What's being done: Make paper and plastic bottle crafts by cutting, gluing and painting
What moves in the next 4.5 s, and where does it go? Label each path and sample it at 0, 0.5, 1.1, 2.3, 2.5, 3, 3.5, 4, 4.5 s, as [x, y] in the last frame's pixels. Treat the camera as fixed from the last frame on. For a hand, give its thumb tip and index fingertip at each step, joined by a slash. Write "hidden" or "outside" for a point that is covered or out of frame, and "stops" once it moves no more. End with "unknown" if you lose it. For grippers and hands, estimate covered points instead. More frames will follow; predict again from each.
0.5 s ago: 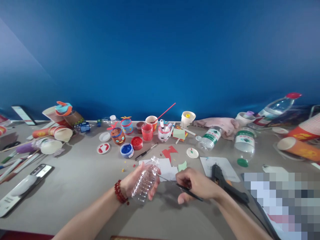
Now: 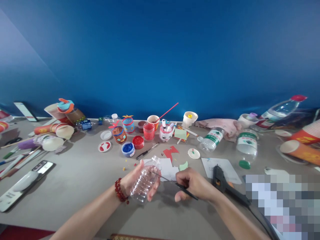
clear plastic bottle: [144, 183] [145, 184] [145, 184] [146, 184] [147, 184] [148, 184] [150, 181] [151, 177] [152, 174]
left hand: [144, 158]/[160, 174] [145, 159]/[160, 175] [145, 162]/[160, 177] [147, 166]/[159, 174] [150, 169]/[159, 173] [150, 170]/[158, 173] [153, 174]/[159, 171] [157, 178]/[159, 169] [158, 178]/[157, 170]

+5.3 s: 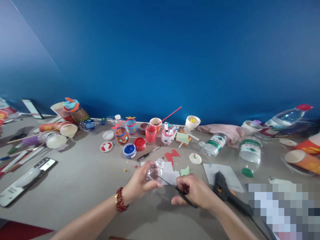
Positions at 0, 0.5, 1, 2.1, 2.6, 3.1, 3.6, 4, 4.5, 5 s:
left hand: [162, 183]/[158, 171] [162, 184]/[157, 169] [153, 182]/[162, 170] [160, 182]/[161, 172] [161, 183]/[159, 169] [163, 184]/[159, 169] [161, 183]/[158, 168] [160, 184]/[158, 165] stops
right hand: [171, 203]/[187, 193] [171, 201]/[188, 191] [178, 205]/[193, 191] [175, 200]/[191, 190] [174, 200]/[190, 190] [175, 203]/[191, 192] [173, 199]/[189, 191] [174, 199]/[192, 191] [177, 206]/[193, 191] [176, 205]/[192, 192]

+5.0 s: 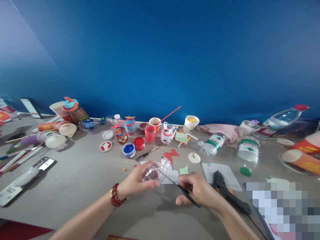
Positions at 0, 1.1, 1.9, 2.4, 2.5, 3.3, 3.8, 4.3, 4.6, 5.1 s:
left hand: [159, 185]/[160, 169] [158, 181]/[155, 162] [157, 184]/[159, 166] [157, 183]/[158, 166] [158, 183]/[157, 166] [159, 185]/[157, 164] [159, 181]/[154, 161] [156, 176]/[156, 161] [158, 178]/[157, 161] [159, 177]/[158, 161]
right hand: [175, 203]/[191, 191] [173, 197]/[190, 188] [176, 200]/[193, 187] [175, 197]/[193, 186] [175, 195]/[193, 185] [174, 196]/[192, 185] [175, 191]/[190, 186] [175, 189]/[189, 186] stops

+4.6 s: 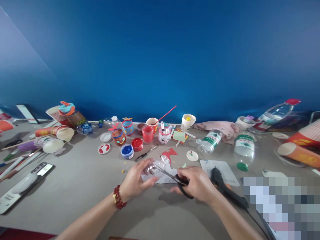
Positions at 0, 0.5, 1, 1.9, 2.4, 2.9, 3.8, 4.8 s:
clear plastic bottle: [151, 171] [152, 171] [151, 170] [148, 200] [143, 217] [149, 219] [160, 201] [150, 179]
black-handled scissors: [177, 180] [177, 179] [176, 178] [175, 181] [181, 180] [184, 159] [209, 128] [177, 180]
clear plastic bottle top: hidden hidden hidden [165, 166] [179, 159] [178, 161] [204, 146] hidden
left hand: [156, 177]/[155, 161] [157, 176]/[156, 161] [157, 177]/[154, 154] [152, 161]/[159, 164] [142, 221]/[154, 181] outside/[167, 216] [162, 226]/[166, 190] [154, 178]/[155, 169]
right hand: [171, 187]/[186, 182] [172, 186]/[185, 182] [172, 183]/[186, 182] [169, 187]/[180, 185] [178, 191]/[188, 184] [187, 164]/[187, 157] [202, 130]/[207, 127] [174, 191]/[185, 186]

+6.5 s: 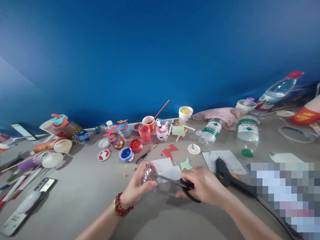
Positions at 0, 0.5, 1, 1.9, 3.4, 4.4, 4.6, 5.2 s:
clear plastic bottle: [150, 179] [149, 177] [150, 178] [148, 177] [150, 177] [148, 180] [149, 182] [147, 192]
black-handled scissors: [180, 183] [180, 184] [179, 184] [179, 183] [179, 177] [180, 178] stops
left hand: [156, 182]/[155, 171] [157, 182]/[154, 171] [160, 186]/[155, 171] [159, 184]/[152, 168] [161, 186]/[152, 166] [152, 189]/[155, 174] [153, 193]/[156, 175] [148, 189]/[159, 180]
right hand: [176, 193]/[188, 186] [176, 193]/[188, 186] [176, 196]/[188, 187] [176, 194]/[188, 187] [176, 178]/[187, 181] [178, 181]/[189, 181] stops

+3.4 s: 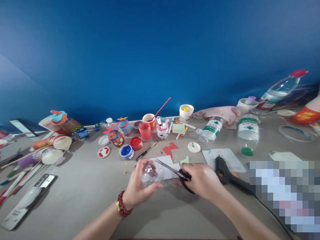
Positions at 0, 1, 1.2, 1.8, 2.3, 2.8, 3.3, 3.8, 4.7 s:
clear plastic bottle: [151, 174] [149, 177] [149, 179] [148, 188] [148, 193] [148, 197] [149, 172] [152, 178] [153, 187]
left hand: [161, 183]/[152, 164] [153, 186]/[155, 171] [154, 190]/[157, 172] [148, 185]/[159, 177] [147, 181]/[161, 183] [146, 179]/[163, 190] [152, 184]/[154, 158] [154, 187]/[160, 167] [153, 191]/[164, 172]
right hand: [177, 176]/[188, 178] [178, 179]/[189, 178] [178, 179]/[189, 179] [177, 180]/[189, 180] [177, 183]/[190, 182] [176, 182]/[188, 183] [178, 176]/[191, 178] [178, 183]/[190, 182] [178, 184]/[191, 184]

